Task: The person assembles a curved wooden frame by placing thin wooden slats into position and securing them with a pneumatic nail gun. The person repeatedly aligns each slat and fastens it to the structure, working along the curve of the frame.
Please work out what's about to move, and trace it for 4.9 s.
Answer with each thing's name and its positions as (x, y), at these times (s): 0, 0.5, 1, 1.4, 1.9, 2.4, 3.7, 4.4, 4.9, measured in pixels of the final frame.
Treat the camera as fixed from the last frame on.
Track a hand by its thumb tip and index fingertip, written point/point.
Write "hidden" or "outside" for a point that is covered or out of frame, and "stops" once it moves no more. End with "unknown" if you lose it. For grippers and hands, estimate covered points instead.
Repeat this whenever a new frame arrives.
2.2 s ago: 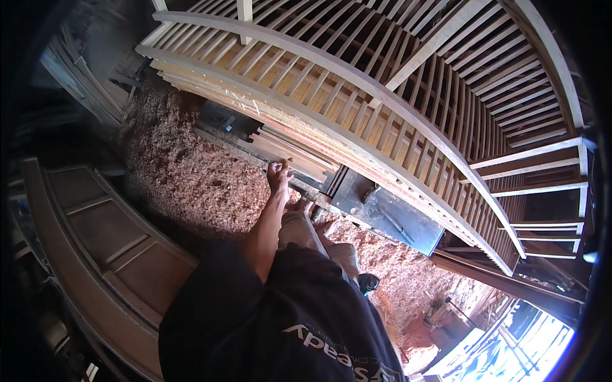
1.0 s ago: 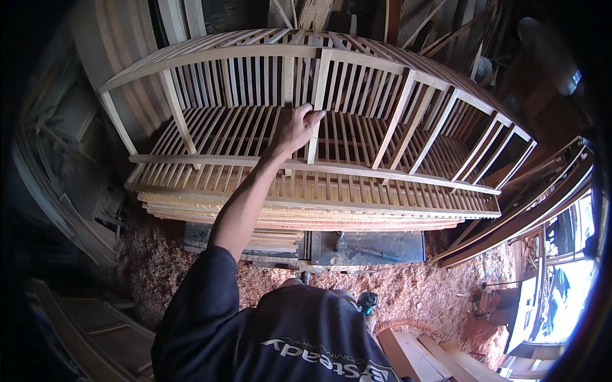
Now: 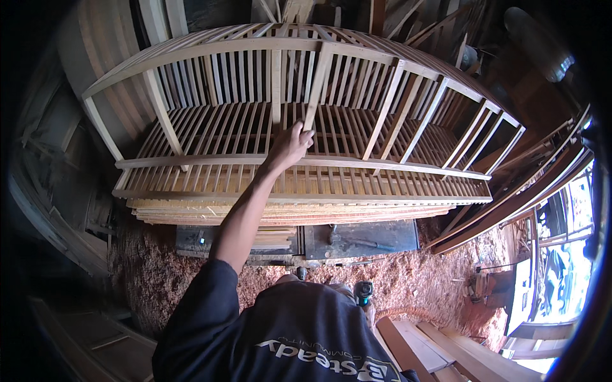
teal pneumatic nail gun: (363, 292) (364, 290) (370, 274) (372, 262) (393, 216) (366, 111) (345, 87) (345, 89) (358, 102)
left hand: (311, 127)/(306, 133) (306, 140)/(301, 147) (307, 141)/(301, 146) (308, 142)/(301, 142) stops
right hand: (362, 299)/(369, 297) (361, 296)/(368, 294) (361, 285)/(368, 282) (362, 274)/(371, 269) (373, 238)/(385, 225) (351, 150)/(361, 139) (342, 122)/(351, 109) (343, 125)/(351, 112) (350, 136)/(358, 125)

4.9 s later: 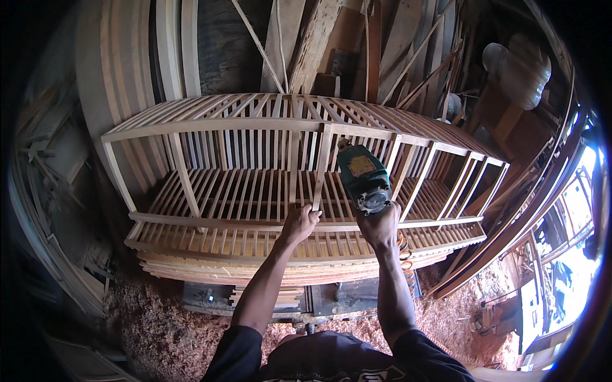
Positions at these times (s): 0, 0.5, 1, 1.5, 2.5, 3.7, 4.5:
teal pneumatic nail gun: (363, 176) (354, 163) (352, 163) (346, 166) (346, 168) (383, 343) (376, 330)
left hand: (320, 211)/(312, 213) (320, 210)/(312, 214) (320, 210)/(312, 215) (320, 210)/(313, 212) (320, 211)/(312, 213) (302, 219)/(300, 212) (311, 218)/(305, 214)
right hand: (358, 206)/(364, 196) (353, 193)/(360, 182) (350, 195)/(358, 181) (348, 197)/(355, 181) (345, 199)/(354, 180) (373, 353)/(380, 350) (369, 342)/(375, 339)

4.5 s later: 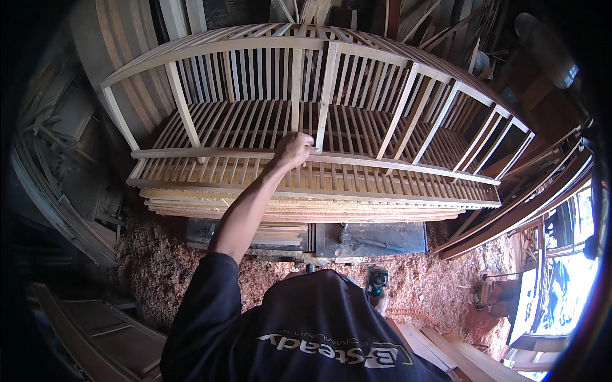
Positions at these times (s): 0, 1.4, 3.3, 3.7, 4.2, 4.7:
teal pneumatic nail gun: (377, 281) (409, 201) (363, 139) (363, 137) (408, 178) (409, 240)
left hand: (317, 149)/(313, 145) (315, 146)/(307, 147) (294, 155)/(299, 153) (295, 155)/(299, 154) (299, 155)/(303, 149) (319, 149)/(310, 149)
right hand: (367, 293)/(374, 290) (404, 223)/(406, 224) (367, 162)/(367, 164) (368, 160)/(365, 162) (408, 203)/(407, 196) (404, 261)/(410, 262)

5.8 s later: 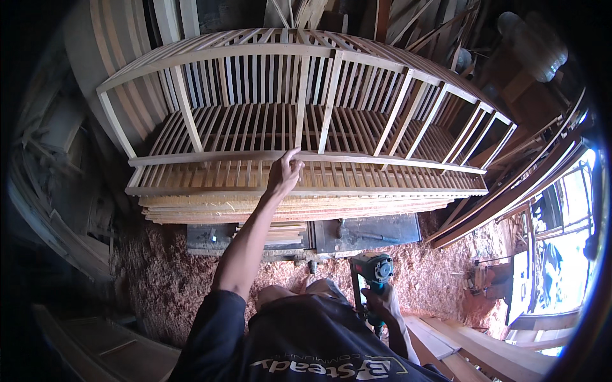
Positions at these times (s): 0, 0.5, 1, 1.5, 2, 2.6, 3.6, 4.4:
teal pneumatic nail gun: (373, 270) (374, 273) (329, 233) (283, 162) (282, 162) (285, 172) stops
left hand: (302, 155)/(298, 143) (320, 167)/(312, 153) (316, 250)/(318, 233) (277, 173)/(282, 173) (274, 180)/(278, 173) (275, 203)/(280, 193) (275, 200)/(276, 181) (275, 201)/(279, 179)
right hand: (364, 292)/(370, 292) (368, 294)/(372, 291) (323, 265)/(342, 245) (282, 192)/(299, 167) (273, 181)/(295, 160) (277, 189)/(299, 158) (275, 194)/(298, 162) (276, 194)/(296, 164)

